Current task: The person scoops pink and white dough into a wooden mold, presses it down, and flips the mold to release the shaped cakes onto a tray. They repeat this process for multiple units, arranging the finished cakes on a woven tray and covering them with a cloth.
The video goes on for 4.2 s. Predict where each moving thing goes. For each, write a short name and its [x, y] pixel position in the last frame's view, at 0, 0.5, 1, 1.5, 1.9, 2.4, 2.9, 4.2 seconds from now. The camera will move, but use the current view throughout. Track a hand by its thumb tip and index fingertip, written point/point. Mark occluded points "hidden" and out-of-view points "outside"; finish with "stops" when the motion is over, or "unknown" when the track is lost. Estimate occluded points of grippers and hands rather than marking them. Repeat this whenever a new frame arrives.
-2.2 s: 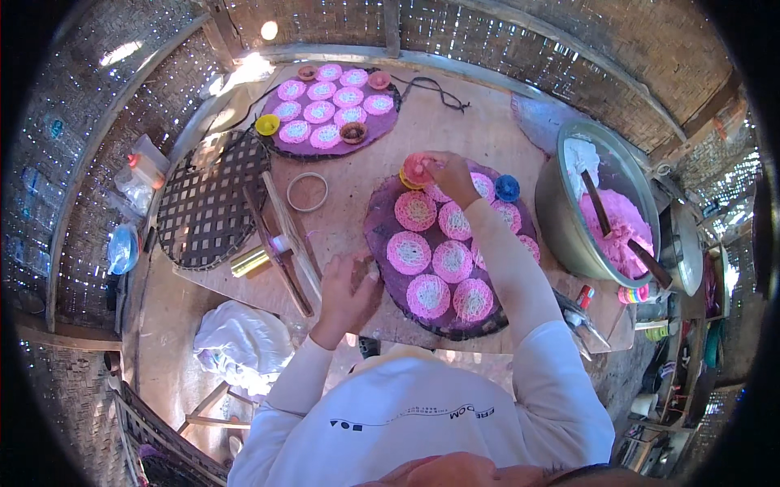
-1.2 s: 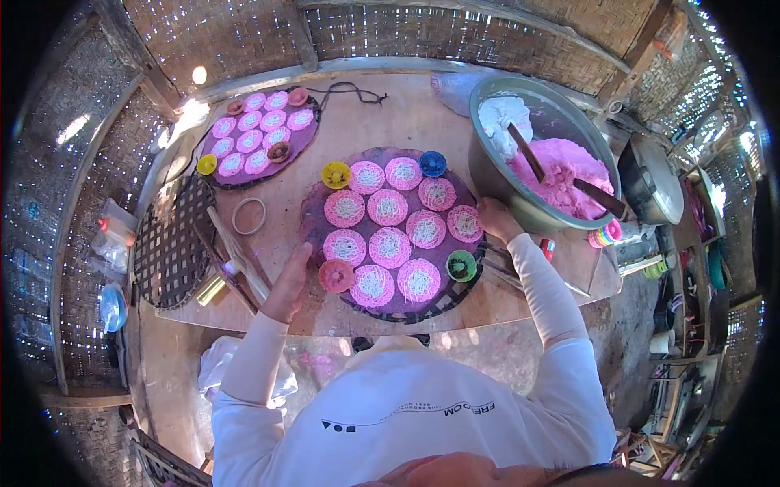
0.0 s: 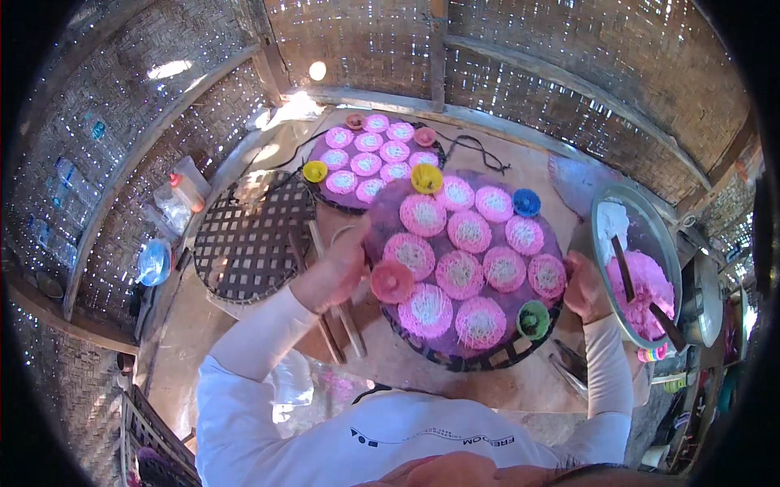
small salmon-pink plastic cup: [391, 281] [316, 143] [321, 159] [315, 156] stops
woven tray of pink and white cakes: [466, 265] [382, 146] [375, 160] [370, 156] stops
left hand: [373, 213]/[400, 211] [304, 103]/[326, 116] [308, 123]/[327, 129] [247, 171]/[235, 155] [209, 265]/[183, 263] [210, 272]/[209, 278] [231, 300]/[211, 303] outside
right hand: [572, 250]/[556, 250] [461, 131]/[446, 127] [448, 142]/[433, 140] [438, 156]/[445, 152] [315, 250]/[322, 228] [305, 247]/[318, 211] [315, 247]/[322, 212] outside/[173, 485]

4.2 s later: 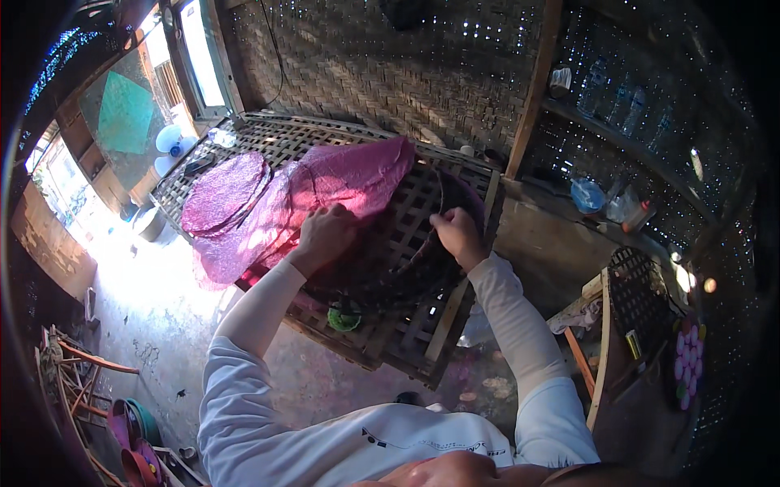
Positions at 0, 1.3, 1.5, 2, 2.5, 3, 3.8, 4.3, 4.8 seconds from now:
dark round woven bamboo tray: [384, 231] [620, 467] [608, 475] [603, 452] [654, 438] [654, 438] [654, 438] [654, 438] hidden
round pink cloth liner: hidden hidden hidden hidden [358, 238] [353, 223] [566, 161] [653, 433] [611, 452]
left hand: [352, 231]/[349, 216] [469, 253]/[471, 232] [540, 335]/[554, 319] [484, 333]/[494, 315] [337, 229]/[319, 201] [316, 236]/[296, 211] [394, 181]/[344, 145] [656, 350]/[655, 349] [644, 380]/[647, 375]
right hand: [433, 216]/[444, 218] outside outside outside [541, 309]/[544, 289] [372, 195]/[371, 184] [660, 124]/[655, 118] unknown

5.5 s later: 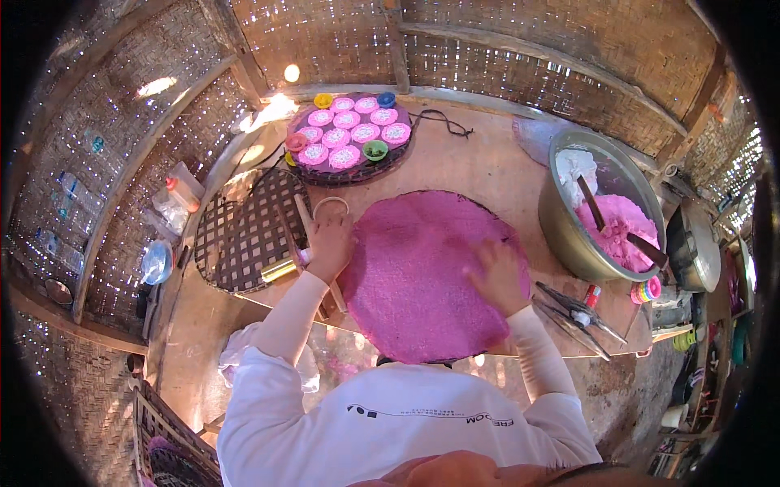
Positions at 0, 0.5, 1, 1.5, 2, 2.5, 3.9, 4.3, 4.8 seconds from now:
thin white ring mold: [331, 211] [338, 212] [388, 279] [389, 290] stops
pale wooden press lever with plunger: [312, 243] [312, 243] [298, 239] [350, 241] [388, 240] [382, 257] [379, 267] [418, 268] [438, 247]
dark wooden press base with brass cylinder: [288, 264] [288, 264] [286, 258] [316, 247] [351, 254] [354, 261] [344, 265] [383, 263] [405, 233]
left hand: [350, 237]/[345, 221] [298, 284]/[288, 256] [289, 265]/[278, 255] [364, 261]/[350, 230] [277, 185]/[316, 169] [308, 205]/[318, 217] [314, 220]/[318, 235] [347, 213]/[373, 218] [380, 285]/[390, 266]
right hand: [472, 268]/[480, 244] [349, 220]/[349, 218] [402, 301]/[404, 297] [407, 286]/[398, 269] [437, 265]/[427, 296] [421, 270]/[435, 307] [411, 279]/[447, 311] [439, 288]/[451, 305] [458, 274]/[459, 288]

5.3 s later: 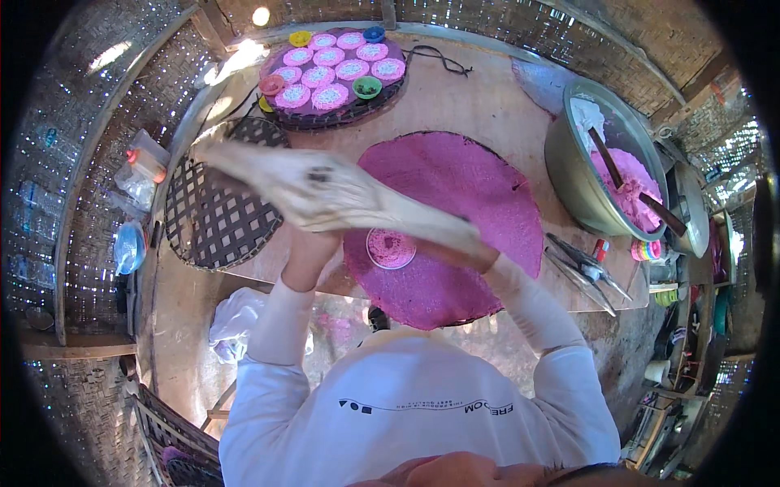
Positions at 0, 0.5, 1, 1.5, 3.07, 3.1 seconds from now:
thin white ring mold: [391, 245] [393, 243] [376, 203] hidden hidden hidden
pale wooden press lever with plunger: [329, 191] [256, 225] [252, 191] [492, 230] [490, 204] [486, 205]
dark wooden press base with brass cylinder: [286, 209] [234, 253] [274, 225] [406, 195] [414, 211] [413, 215]
left hand: [352, 215]/[337, 187] [281, 234]/[270, 222] [281, 205]/[286, 201] [464, 237]/[477, 197] [427, 188]/[434, 169] [429, 190]/[430, 175]
right hand: [414, 242]/[397, 218] [404, 272]/[384, 212] [395, 165]/[406, 117] [531, 76]/[505, 78] [534, 230]/[521, 235] [527, 241]/[514, 246]

